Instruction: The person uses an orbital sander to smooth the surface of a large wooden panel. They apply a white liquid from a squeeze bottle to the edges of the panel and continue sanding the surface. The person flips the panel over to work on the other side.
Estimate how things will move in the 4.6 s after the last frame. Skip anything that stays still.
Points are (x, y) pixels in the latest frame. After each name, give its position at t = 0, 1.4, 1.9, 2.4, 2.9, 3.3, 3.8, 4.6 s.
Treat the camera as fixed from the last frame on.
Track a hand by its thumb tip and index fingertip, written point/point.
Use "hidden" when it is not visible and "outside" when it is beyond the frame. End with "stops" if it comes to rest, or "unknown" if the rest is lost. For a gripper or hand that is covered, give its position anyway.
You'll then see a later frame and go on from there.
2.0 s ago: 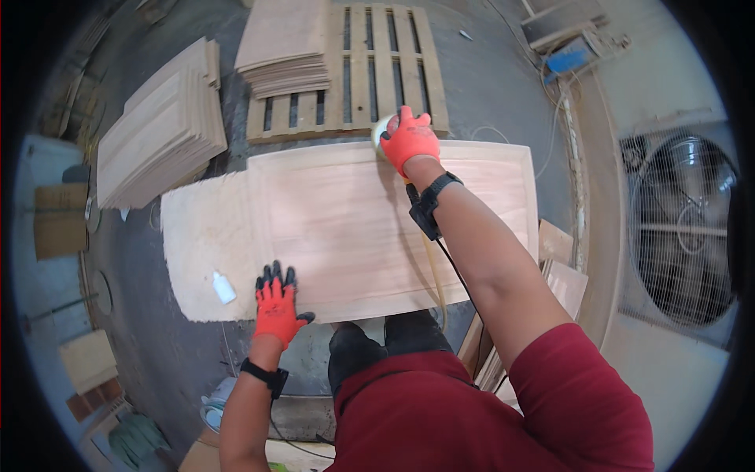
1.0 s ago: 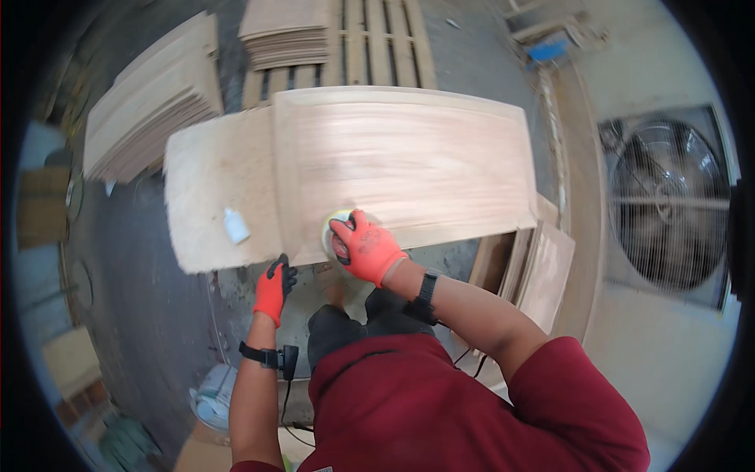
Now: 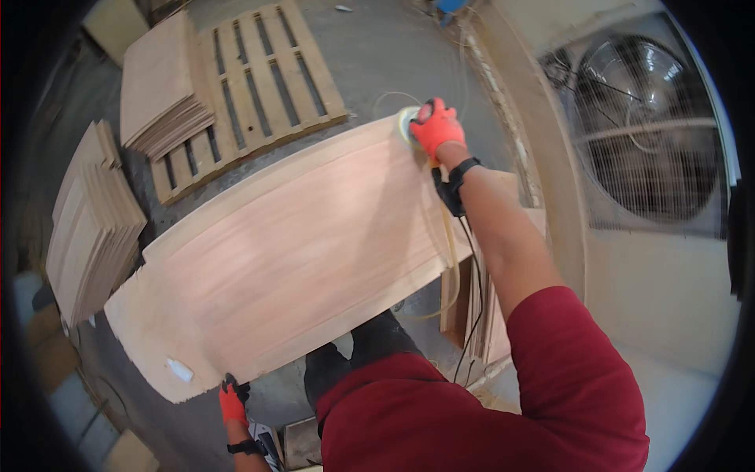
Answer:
pneumatic orbital sander: (415, 123) (230, 332) (381, 249) (312, 313) (282, 469) outside outside outside
left hand: (225, 374)/(234, 375) (246, 386)/(248, 376) (251, 405)/(254, 400) (301, 427)/(300, 421) outside/(291, 461) outside outside outside
right hand: (414, 127)/(434, 107) (239, 340)/(221, 317) (383, 247)/(398, 226) (312, 321)/(314, 294) (291, 468)/(262, 458) outside outside outside

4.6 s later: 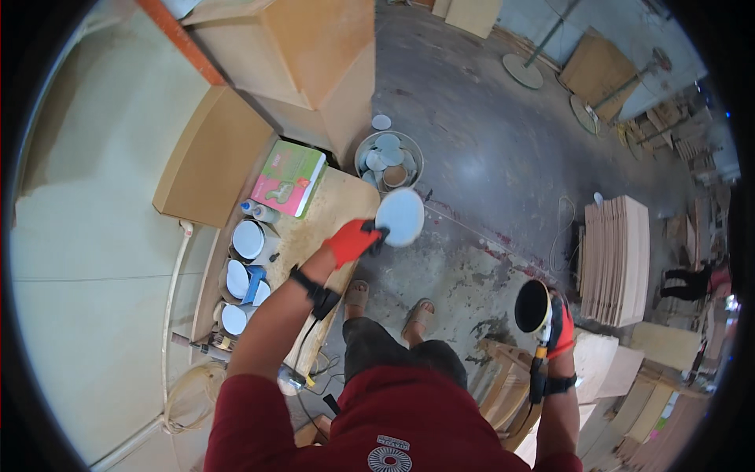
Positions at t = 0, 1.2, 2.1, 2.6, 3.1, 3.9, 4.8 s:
pneumatic orbital sander: (540, 310) (423, 296) (485, 438) (522, 445) (573, 421) (589, 422) (616, 409)
blue sanding disc: hidden (226, 283) (491, 400) (522, 413) (561, 389) (587, 387) (618, 393)
left hand: (386, 232)/(384, 241) (222, 291)/(219, 290) (503, 391)/(499, 389) (539, 410)/(518, 422) (575, 393)/(560, 404) (601, 387)/(586, 394) (629, 388)/(616, 396)
right hand: (549, 306)/(544, 295) (430, 289)/(432, 269) (482, 445)/(506, 425) (516, 453)/(537, 437) (570, 430)/(583, 413) (587, 428)/(598, 416) (606, 412)/(621, 416)

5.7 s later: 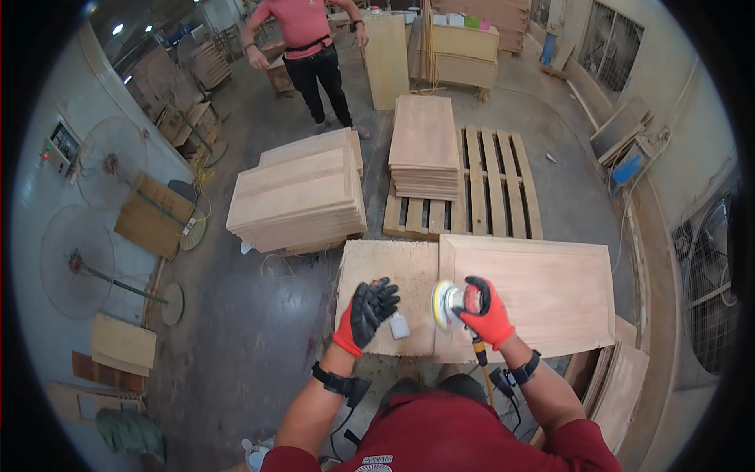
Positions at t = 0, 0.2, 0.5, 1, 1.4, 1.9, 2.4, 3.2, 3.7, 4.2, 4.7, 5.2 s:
pneumatic orbital sander: (457, 302) (481, 286) (493, 305) (535, 268) (505, 100) (477, 139) (561, 272) (487, 342) (467, 317) (507, 265) (492, 290) (503, 293)
left hand: (360, 282)/(386, 279) (346, 278)/(365, 276) (354, 301)/(369, 302) (289, 249)/(301, 248) (317, 68)/(325, 79) (275, 127)/(286, 134) (226, 278)/(218, 272) (400, 368)/(408, 370) (407, 359)/(414, 359) (512, 355)/(523, 351) (516, 358)/(525, 353) (483, 334)/(495, 339)
right hand: (460, 313)/(472, 280) (481, 295)/(495, 268) (495, 313)/(509, 288) (540, 275)/(548, 245) (512, 95)/(515, 73) (495, 142)/(499, 114) (568, 271)/(572, 250) (490, 353)/(498, 325) (472, 323)/(477, 298) (511, 272)/(520, 250) (493, 305)/(503, 276) (509, 288)/(504, 275)

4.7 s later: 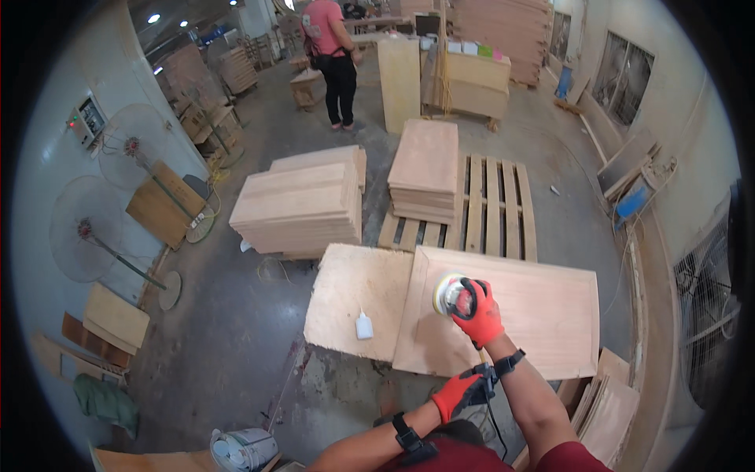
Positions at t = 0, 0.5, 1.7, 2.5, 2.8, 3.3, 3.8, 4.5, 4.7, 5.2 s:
pneumatic orbital sander: (454, 297) (467, 303) (459, 290) (468, 293) (469, 299) (458, 339) (430, 312) (427, 256) (416, 269) (458, 262)
left hand: (477, 372)/(489, 369) (442, 341)/(457, 350) (421, 348)/(434, 358) (408, 358)/(422, 363) (402, 358)/(414, 364) (377, 360)/(391, 370) (385, 349)/(408, 372) (402, 375)/(405, 382) (401, 378)/(401, 387) (400, 376)/(397, 383)
right hand: (455, 313)/(466, 284) (472, 298)/(471, 287) (467, 290)/(474, 271) (475, 298)/(481, 275) (471, 306)/(477, 280) (457, 349)/(463, 322) (432, 325)/(434, 300) (428, 265)/(435, 247) (418, 270)/(425, 251) (453, 264)/(464, 248)

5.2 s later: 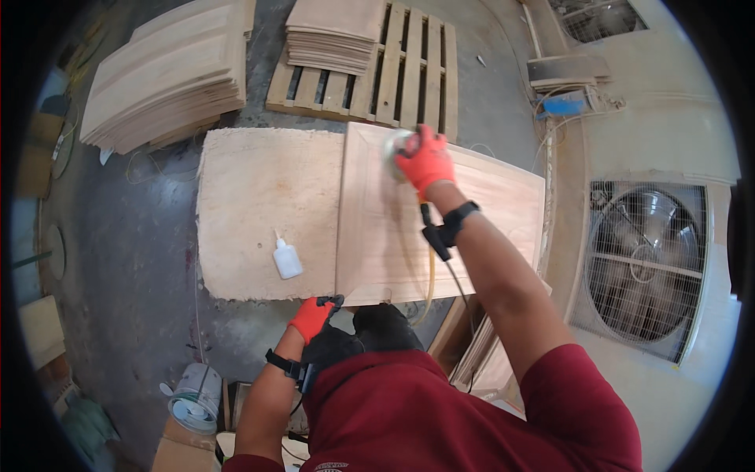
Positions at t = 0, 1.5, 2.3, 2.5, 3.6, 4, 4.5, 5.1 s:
pneumatic orbital sander: (401, 151) (538, 181) (536, 189) (533, 209) (531, 263) (497, 263) (515, 257) (533, 262)
left hand: (331, 302)/(328, 307) (285, 292)/(278, 297) (286, 292)/(278, 298) (287, 291)/(281, 299) (294, 281)/(285, 288) (298, 274)/(289, 280) stops
right hand: (394, 154)/(409, 131) (538, 182)/(546, 175) (535, 193)/(545, 181) (532, 214)/(542, 201) (528, 269)/(541, 256) (496, 270)/(507, 255) (514, 262)/(526, 251) (532, 265)/(544, 260)

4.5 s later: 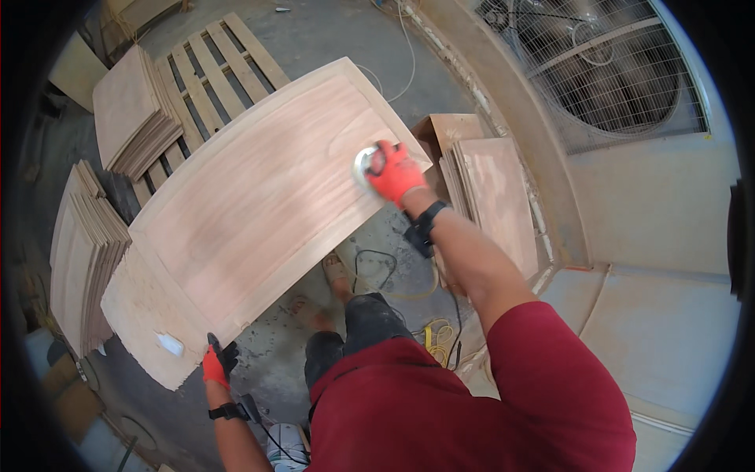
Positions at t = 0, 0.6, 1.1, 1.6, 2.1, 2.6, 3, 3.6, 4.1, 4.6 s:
pneumatic orbital sander: (370, 165) (415, 146) (292, 236) (201, 324) (223, 307) (307, 232) (427, 159) (343, 66) (215, 132) (131, 229)
left hand: (209, 332)/(223, 336) (205, 334)/(218, 338) (218, 324)/(235, 327) (214, 348)/(228, 347) (200, 343)/(213, 339) (224, 316)/(201, 295) (246, 308)/(209, 288) (254, 310)/(211, 292) (261, 300)/(215, 277) (262, 301)/(237, 281)
right hand: (372, 172)/(381, 147) (413, 151)/(432, 132) (293, 247)/(296, 213) (212, 331)/(197, 308) (230, 318)/(216, 288) (308, 240)/(312, 210) (424, 161)/(443, 143) (343, 62)/(356, 49) (217, 138)/(224, 114) (132, 233)/(126, 209)

